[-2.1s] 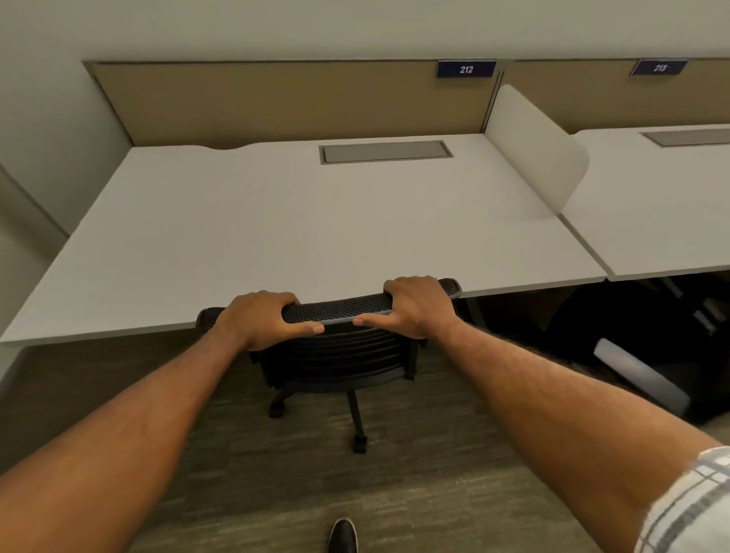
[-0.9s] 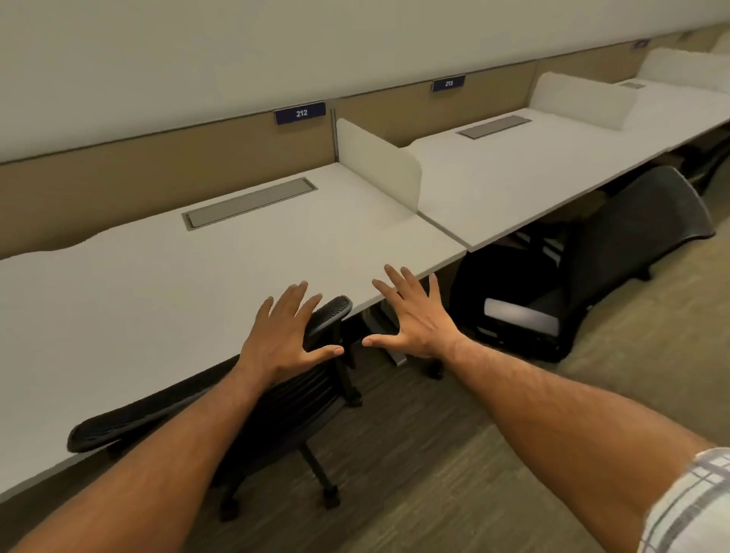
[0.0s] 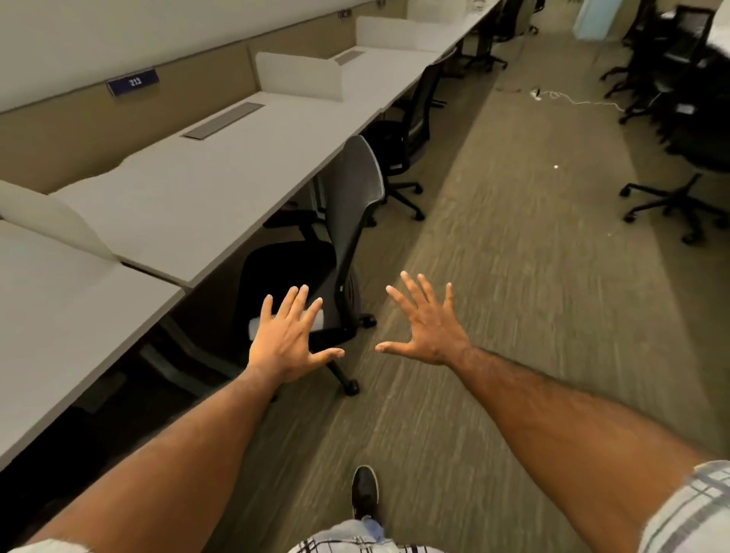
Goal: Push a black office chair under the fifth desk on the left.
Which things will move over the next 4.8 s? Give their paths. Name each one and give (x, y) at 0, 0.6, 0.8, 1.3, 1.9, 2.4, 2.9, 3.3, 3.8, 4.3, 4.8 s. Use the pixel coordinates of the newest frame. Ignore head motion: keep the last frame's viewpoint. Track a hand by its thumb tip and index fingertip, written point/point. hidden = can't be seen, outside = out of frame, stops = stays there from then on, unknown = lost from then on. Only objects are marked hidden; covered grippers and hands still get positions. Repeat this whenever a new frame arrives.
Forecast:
black mesh office chair: (319, 268) (319, 268) (319, 268) (319, 268) (321, 258) (320, 262) (346, 259) (352, 257) (340, 247) (337, 233) (329, 230)
left hand: (345, 343)/(320, 292) (381, 226)/(356, 202) (374, 209)/(346, 193) (392, 176)/(357, 166) (391, 182)/(359, 173) (393, 179)/(363, 168) (414, 155)/(389, 178) (418, 154)/(390, 172) (391, 151)/(367, 167) (368, 138)/(349, 159) (355, 132)/(338, 151)
right hand: (379, 343)/(392, 282) (404, 226)/(405, 187) (404, 208)/(399, 174) (402, 167)/(378, 145) (370, 161)/(345, 148) (380, 154)/(355, 166) (411, 146)/(387, 159) (416, 147)/(397, 154) (396, 141)/(383, 148) (375, 133)/(376, 134) (362, 123)/(362, 125)

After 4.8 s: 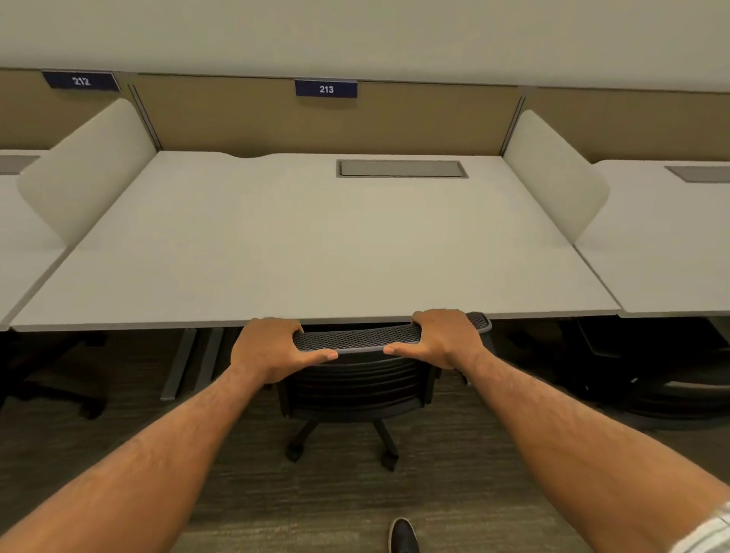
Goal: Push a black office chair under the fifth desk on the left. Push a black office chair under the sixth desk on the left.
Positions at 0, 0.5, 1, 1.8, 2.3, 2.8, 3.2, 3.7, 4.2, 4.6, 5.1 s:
black mesh office chair: (356, 376) (361, 364) (362, 362) (549, 360) stops
black mesh office chair: (656, 371) (656, 371) (656, 371) (656, 371) (656, 371) (656, 371) (656, 371) (656, 371) outside outside outside
left hand: (335, 352)/(293, 348) (336, 331)/(307, 323) (339, 330)/(312, 312) (473, 417)/(462, 337) outside/(712, 459) outside outside outside outside outside outside
right hand: (384, 347)/(424, 338) (383, 333)/(423, 327) (393, 332)/(410, 296) (533, 453)/(585, 384) outside outside outside outside outside outside outside

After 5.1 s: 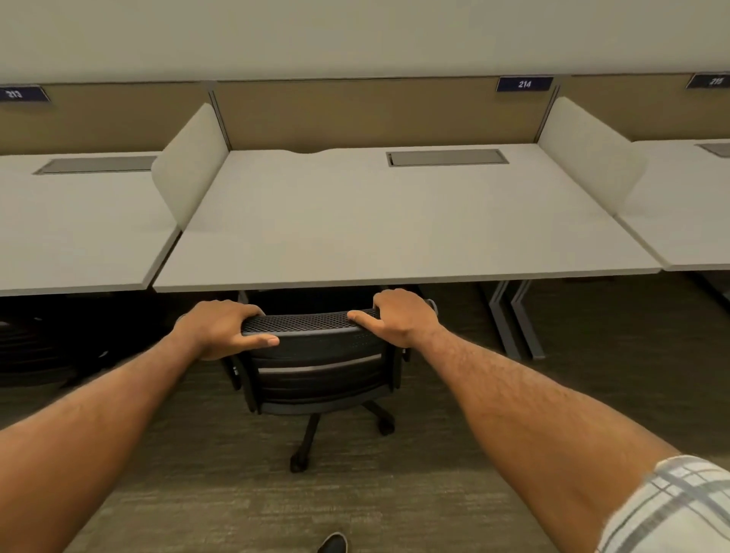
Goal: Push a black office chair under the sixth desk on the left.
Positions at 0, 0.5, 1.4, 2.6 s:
black mesh office chair: (322, 359) (363, 344) (411, 303) (405, 310)
left hand: (279, 338)/(268, 318) (337, 309)/(322, 297) (408, 266)/(381, 263) (362, 303)/(345, 261)
right hand: (348, 313)/(384, 324) (406, 289)/(433, 301) (467, 249)/(483, 261) (450, 305)/(470, 271)

